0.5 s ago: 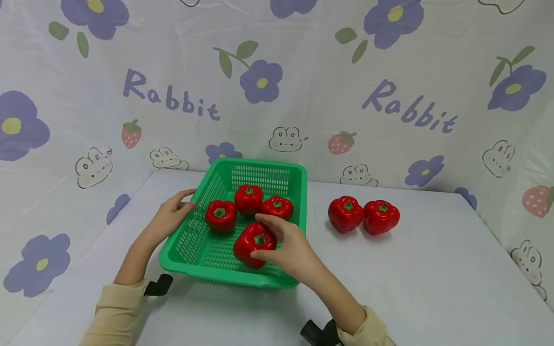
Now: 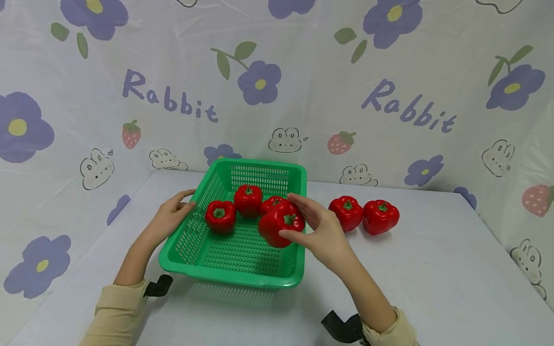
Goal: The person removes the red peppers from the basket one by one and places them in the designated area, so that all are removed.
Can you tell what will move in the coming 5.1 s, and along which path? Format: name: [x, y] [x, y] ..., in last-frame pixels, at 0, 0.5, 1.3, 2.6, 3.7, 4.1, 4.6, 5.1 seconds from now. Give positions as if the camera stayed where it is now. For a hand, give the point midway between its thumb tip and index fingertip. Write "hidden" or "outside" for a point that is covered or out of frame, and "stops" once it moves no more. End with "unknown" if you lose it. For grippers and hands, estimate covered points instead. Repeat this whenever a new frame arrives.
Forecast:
red bell pepper: [280, 224] [318, 211] [375, 206] [425, 223] [417, 232] [416, 231] [416, 231] hidden
right hand: [289, 209] [325, 197] [382, 192] [429, 208] [418, 214] stops

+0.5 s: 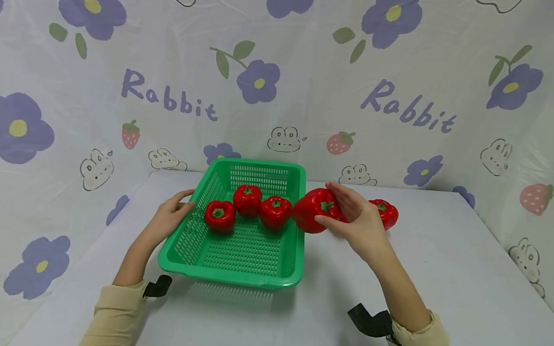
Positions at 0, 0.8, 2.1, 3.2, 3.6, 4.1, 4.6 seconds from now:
red bell pepper: [317, 210] [374, 206] [424, 223] [416, 232] [415, 230] [415, 231] hidden
right hand: [324, 197] [381, 192] [428, 208] [417, 214] stops

